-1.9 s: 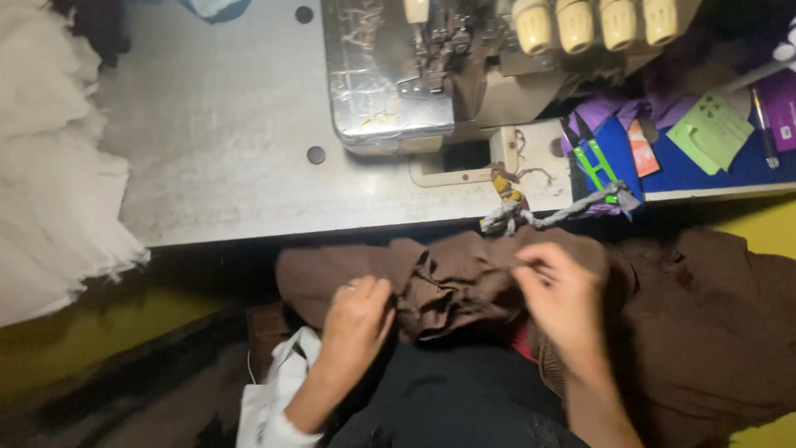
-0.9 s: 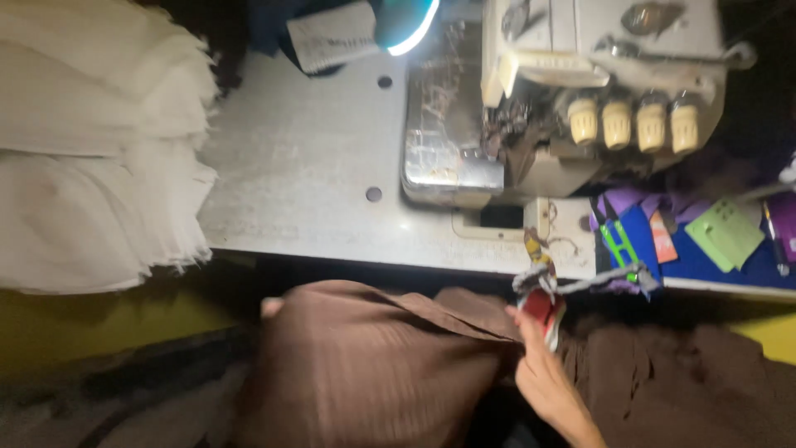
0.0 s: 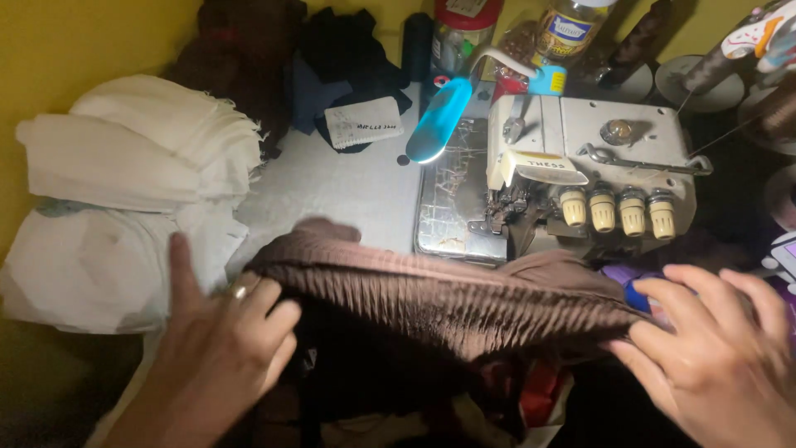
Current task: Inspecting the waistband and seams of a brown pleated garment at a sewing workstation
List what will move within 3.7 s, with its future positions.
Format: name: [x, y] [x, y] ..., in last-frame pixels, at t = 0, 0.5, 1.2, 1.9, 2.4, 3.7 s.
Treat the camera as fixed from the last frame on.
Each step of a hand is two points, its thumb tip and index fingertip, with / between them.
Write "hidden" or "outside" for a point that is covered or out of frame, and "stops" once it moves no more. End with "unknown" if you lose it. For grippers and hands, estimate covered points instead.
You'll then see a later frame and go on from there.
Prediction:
brown pleated garment: [454, 305] [439, 349] [384, 256] [385, 267] [379, 248] [393, 254]
left hand: [296, 342]/[287, 341] [220, 297]/[262, 383] [294, 212]/[263, 218] [412, 264]/[401, 241] [390, 256]/[385, 253] [359, 247]/[362, 238]
right hand: [601, 346]/[626, 339] [633, 380]/[614, 366] [531, 313]/[513, 306] [499, 297]/[487, 289] [500, 292]/[489, 286] [517, 301]/[510, 305]

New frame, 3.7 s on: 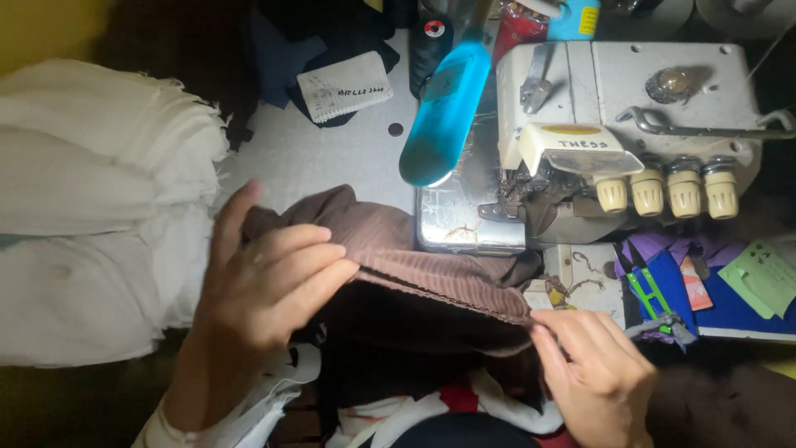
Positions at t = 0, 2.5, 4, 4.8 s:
brown pleated garment: [392, 261] [413, 215] [403, 230] [403, 230]
brown fabric waistband piece: hidden hidden [401, 377] [426, 423]
left hand: [348, 280]/[350, 269] [135, 164]/[48, 172] [396, 371]/[389, 369] [435, 432]/[432, 425]
right hand: [544, 313]/[537, 319] [515, 286]/[524, 282] [428, 425]/[427, 431] [459, 366]/[441, 358]

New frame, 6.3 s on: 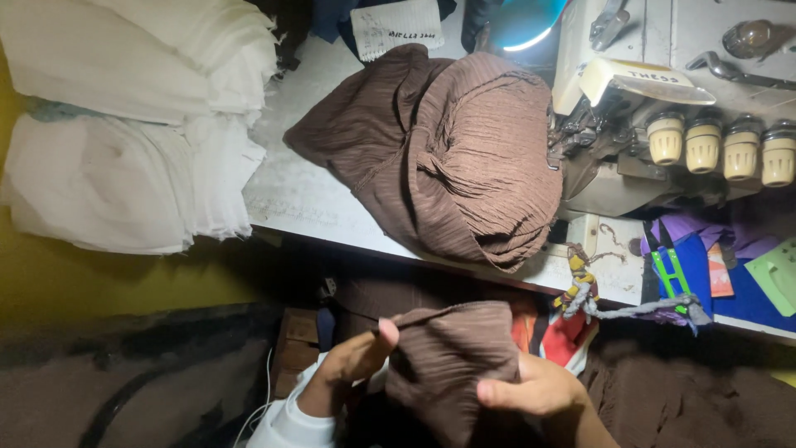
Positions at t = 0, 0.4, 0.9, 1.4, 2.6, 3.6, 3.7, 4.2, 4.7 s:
brown fabric waistband piece: [450, 361] [462, 355] [448, 348] [416, 305] [434, 270] [516, 249] [533, 263] [472, 307] [471, 309]
white elastic loop: hidden hidden hidden hidden hidden [375, 330] [386, 343] [507, 293] [478, 303]
left hand: [382, 332]/[439, 324] [387, 357]/[413, 348] [358, 303]/[361, 293] [353, 254]/[401, 269] [403, 230]/[448, 236] [501, 238]/[532, 240] [517, 248]/[552, 263] [448, 280]/[501, 281] [462, 284]/[476, 274]
right hand: [488, 389]/[450, 370] [518, 352]/[462, 333] [513, 374]/[471, 352] [457, 389]/[460, 384] [523, 323]/[511, 306] [404, 365]/[394, 352] [408, 350]/[399, 343] [530, 290]/[536, 262] [594, 321]/[584, 314]

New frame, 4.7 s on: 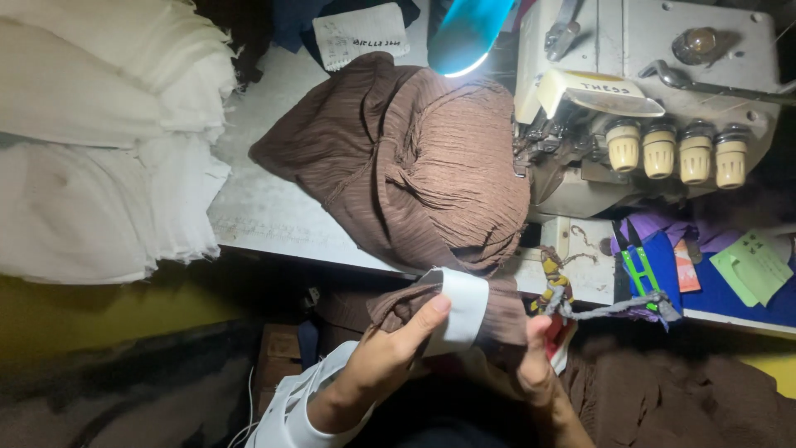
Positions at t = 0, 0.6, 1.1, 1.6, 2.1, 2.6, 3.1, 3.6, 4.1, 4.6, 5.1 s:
brown pleated garment: [410, 164] [410, 164] [410, 164] [410, 164] [410, 164] [410, 164] [410, 164] [410, 164] [458, 96] [417, 187] [405, 192]
brown fabric waistband piece: [454, 317] [447, 301] [446, 283] [442, 289] [441, 346] [499, 405] [428, 341] [471, 222] [462, 221] [451, 230] [473, 228]
white elastic loop: [460, 311] [471, 301] [452, 253] [442, 259] [423, 293] [415, 234] [407, 175] [399, 115] [399, 107] [402, 113] [424, 89]
left hand: [440, 299]/[454, 286] [411, 295]/[427, 293] [402, 346]/[455, 293] [375, 353]/[457, 300] [353, 324]/[385, 307] [469, 390]/[480, 382] [404, 303]/[403, 300] [516, 130]/[513, 139] [512, 130]/[488, 136] [503, 121]/[497, 133] [514, 196]/[521, 107]
right hand: [576, 321]/[566, 314] [484, 302]/[485, 290] [463, 296]/[462, 276] [448, 326]/[443, 325] [478, 349]/[487, 365] [505, 391]/[549, 397] [488, 349]/[482, 334] [519, 249]/[522, 255] [505, 253]/[501, 243] [494, 275]/[499, 266] [523, 241]/[525, 242]

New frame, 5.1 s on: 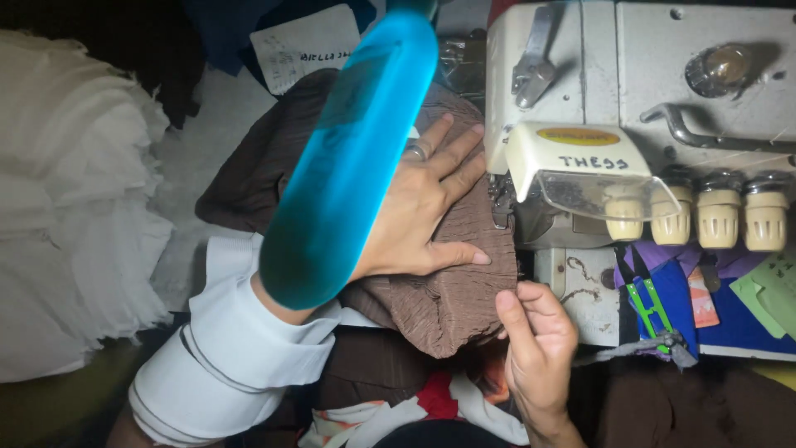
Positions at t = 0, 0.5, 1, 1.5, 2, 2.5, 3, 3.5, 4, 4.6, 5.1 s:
brown pleated garment: [361, 255] [369, 238] [366, 205] [360, 231] [356, 239] [334, 293] [341, 287] [346, 290] [338, 287] [376, 314] [381, 313]
brown fabric waistband piece: [448, 280] [442, 244] [431, 192] [341, 122] [413, 183] stops
white elastic loop: [370, 128] [394, 95] [374, 143] [355, 191] [336, 238] stops
left hand: [487, 261]/[488, 149] [464, 247]/[480, 112] [357, 269]/[319, 167] [229, 72]/[203, 18] [282, 237]/[280, 230] outside/[340, 441] [399, 359]/[368, 339] [397, 352]/[376, 322] [367, 339]/[371, 332] outside outside/[495, 445]
right hand: [505, 299]/[508, 297] [496, 265]/[501, 291] [500, 238]/[524, 297] [494, 341]/[455, 364] [491, 353]/[435, 317] [432, 295]/[406, 288] [428, 339]/[437, 301] [446, 368]/[444, 334] [449, 371]/[447, 336] [475, 408]/[474, 368] [502, 420]/[479, 379]

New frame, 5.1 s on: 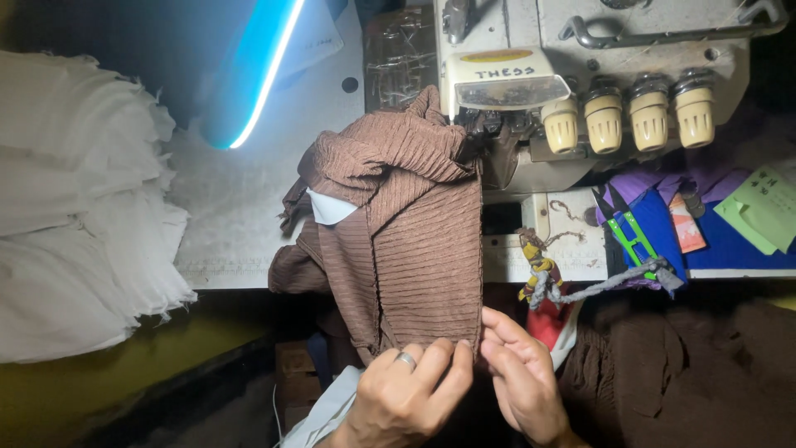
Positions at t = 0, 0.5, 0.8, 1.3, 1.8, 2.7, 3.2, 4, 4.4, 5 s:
brown pleated garment: [367, 261] [369, 251] [383, 231] [348, 244] [348, 204] [336, 221] [335, 221] [338, 214] [340, 218] [332, 216]
brown fabric waistband piece: [392, 149] [380, 126] [377, 134] [373, 137] [434, 226] [419, 243] [436, 246] [435, 249] [405, 222] [435, 228]
white elastic loop: [330, 208] [309, 137] [311, 156] [339, 193] [363, 225] [360, 225] [363, 231] [363, 233] [354, 218] [363, 233]
left hand: [462, 358]/[464, 348] [400, 169]/[373, 174] [358, 169]/[360, 154] [300, 144]/[310, 132] [445, 358]/[410, 309] [369, 341]/[349, 335] [426, 366]/[416, 354] [433, 359]/[440, 345] [340, 322]/[343, 324] [448, 358]/[437, 364]
right hand: [482, 341]/[460, 310] [461, 334]/[456, 336] [451, 301]/[467, 321] [487, 296]/[453, 298] [485, 263]/[419, 256] [418, 325]/[417, 300] [418, 337]/[424, 324] [453, 391]/[428, 370] [469, 281]/[475, 259] [451, 354]/[454, 348]

